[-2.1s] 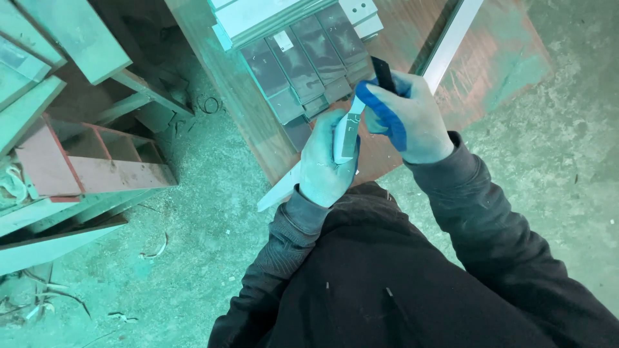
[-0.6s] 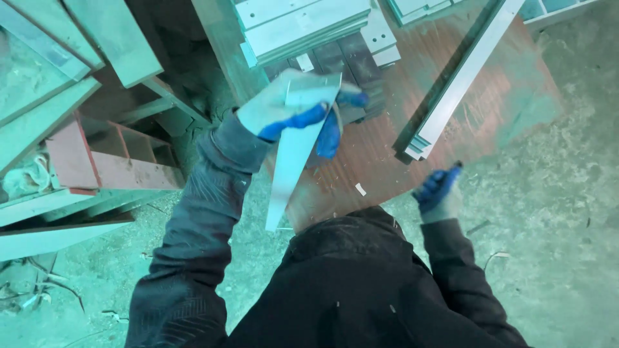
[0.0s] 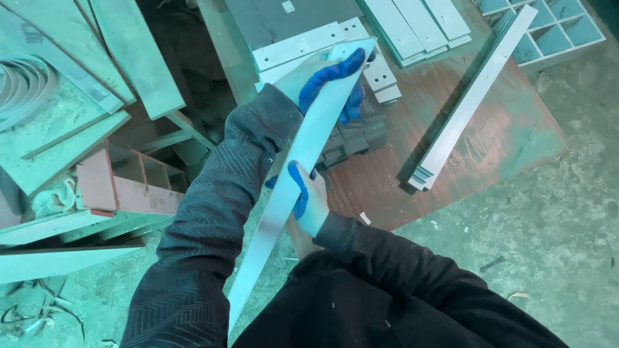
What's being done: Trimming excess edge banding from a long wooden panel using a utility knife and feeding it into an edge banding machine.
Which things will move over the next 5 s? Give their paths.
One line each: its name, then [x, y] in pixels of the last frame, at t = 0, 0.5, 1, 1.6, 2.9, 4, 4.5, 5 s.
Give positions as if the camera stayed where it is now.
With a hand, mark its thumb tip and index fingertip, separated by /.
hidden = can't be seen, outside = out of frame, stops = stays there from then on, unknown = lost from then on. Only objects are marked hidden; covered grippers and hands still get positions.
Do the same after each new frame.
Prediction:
long white panel with overhanging edge banding: [288, 189] [323, 172] [316, 166] [252, 193] [344, 202] [368, 193] [378, 198] [378, 198]
black utility knife blade: [314, 174] [360, 133] [350, 130] hidden [463, 170] [417, 179] [413, 178] [401, 182]
left hand: [353, 55]/[367, 68] [231, 213]/[237, 218] [232, 324]/[259, 320] [1, 244]/[26, 209] [337, 217]/[327, 195] [386, 196]/[373, 173] [389, 201]/[382, 170] [394, 202]/[384, 170]
right hand: [296, 164]/[289, 163] [348, 127]/[330, 140] [334, 124]/[330, 126] [356, 173]/[347, 191] [418, 172]/[437, 181] [443, 180]/[422, 184] [427, 185]/[430, 181] [421, 187]/[421, 186]

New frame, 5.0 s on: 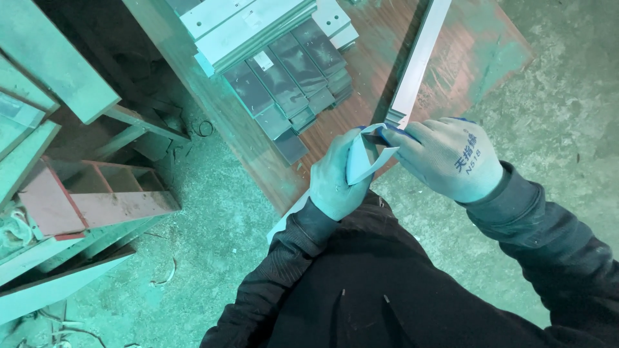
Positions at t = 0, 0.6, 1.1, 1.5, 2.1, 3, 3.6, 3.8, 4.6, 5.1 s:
long white panel with overhanging edge banding: [356, 162] [355, 165] [351, 163] [341, 164] [339, 161] [339, 160] [335, 159] [336, 160] [314, 148] [321, 142]
black utility knife blade: [377, 140] [376, 141] [372, 139] [395, 124] [370, 131] [357, 130] [356, 127] [357, 128] [418, 121] [383, 147]
left hand: [373, 163]/[357, 131] [376, 163]/[357, 133] [371, 163]/[354, 129] [363, 156]/[341, 126] [353, 155]/[345, 126] [357, 156]/[338, 123] [353, 154]/[333, 122] [352, 156]/[335, 122] [339, 148]/[310, 115] [351, 146]/[316, 130]
right hand: [398, 142]/[399, 140] [396, 144]/[397, 142] [395, 142]/[399, 144] [422, 139]/[420, 135] [389, 139]/[383, 125] [379, 139]/[378, 134] [375, 139]/[375, 130] [372, 140]/[377, 132] [429, 131]/[429, 121] [396, 149]/[401, 145]

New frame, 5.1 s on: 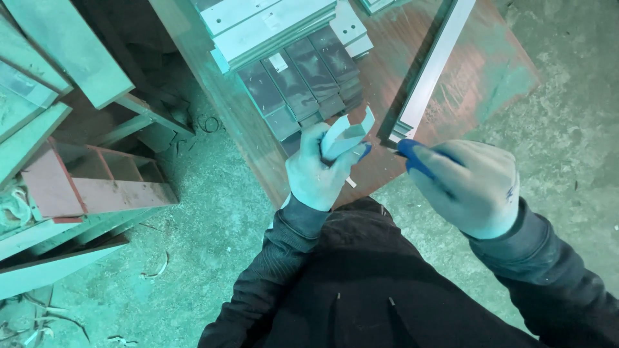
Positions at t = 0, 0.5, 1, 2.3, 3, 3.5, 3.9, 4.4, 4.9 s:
long white panel with overhanging edge banding: [334, 143] [340, 154] [346, 158] [329, 154] [330, 151] [313, 143] [307, 160] [322, 163] [328, 160]
black utility knife blade: [398, 153] [362, 139] [356, 139] [340, 134] [340, 132] [393, 103] [356, 158] hidden hidden
left hand: [364, 150]/[330, 131] [352, 140]/[337, 122] [355, 144]/[353, 133] [344, 140]/[334, 126] [343, 135]/[340, 128] [321, 130]/[317, 117] [316, 147]/[310, 129] [334, 151]/[322, 124] [336, 147]/[321, 122]
right hand: [410, 155]/[416, 152] [381, 145]/[381, 140] [376, 148]/[378, 141] [354, 145]/[362, 141] [358, 145]/[368, 143] [396, 120]/[397, 108] [355, 159]/[355, 159] [328, 151]/[321, 120] [335, 123]/[333, 131]

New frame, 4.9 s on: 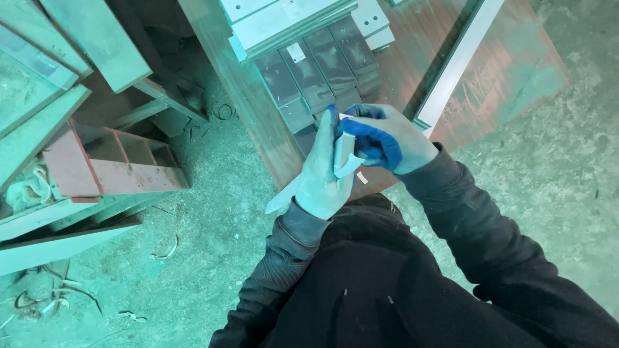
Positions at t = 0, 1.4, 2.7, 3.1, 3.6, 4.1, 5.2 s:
long white panel with overhanging edge banding: [341, 157] [340, 117] [313, 174] [401, 174] [560, 191] outside outside
left hand: [350, 144]/[337, 117] [352, 119]/[327, 75] [394, 100]/[403, 81] [493, 131]/[476, 99] [513, 139]/[518, 140] outside outside
right hand: [351, 119]/[349, 127] [341, 143]/[349, 133] [354, 204]/[347, 165] [449, 150]/[424, 148] outside outside outside

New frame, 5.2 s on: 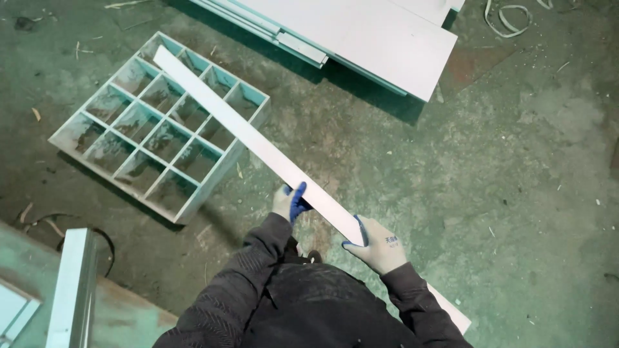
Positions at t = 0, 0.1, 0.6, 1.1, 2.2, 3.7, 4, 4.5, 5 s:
long white panel with overhanging edge banding: [300, 184] [289, 150] [295, 11] outside outside hidden hidden hidden hidden
long white panel with drilled hole: [66, 309] [66, 309] hidden hidden hidden outside outside outside [453, 316]
left hand: [308, 180]/[301, 183] [291, 149]/[290, 151] [304, 40]/[303, 48] [232, 56]/[236, 61] [272, 43]/[267, 58] [258, 266]/[260, 277] [297, 279]/[303, 287] [358, 330]/[369, 329] outside/[456, 344]
right hand: [345, 247]/[357, 220] [352, 219]/[362, 196] [349, 84]/[362, 86] outside/[348, 5] [298, 26]/[301, 32] [164, 316]/[132, 335] [192, 338]/outside [277, 313]/outside outside

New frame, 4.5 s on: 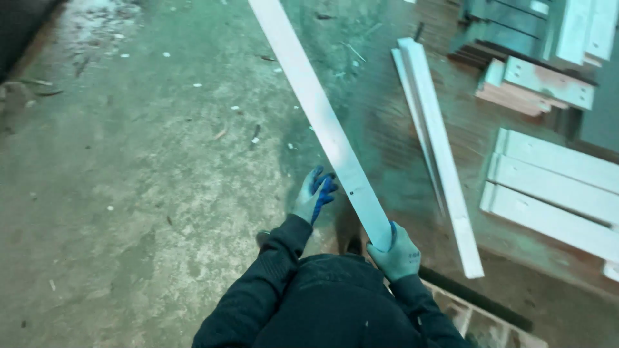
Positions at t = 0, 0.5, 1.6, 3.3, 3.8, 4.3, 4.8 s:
long white panel with drilled hole: [317, 106] [261, 109] outside outside outside outside outside
left hand: [329, 181]/[323, 170] [288, 103]/[281, 110] outside outside outside outside outside
right hand: [371, 246]/[395, 225] [384, 189]/[403, 171] [258, 18]/outside outside unknown

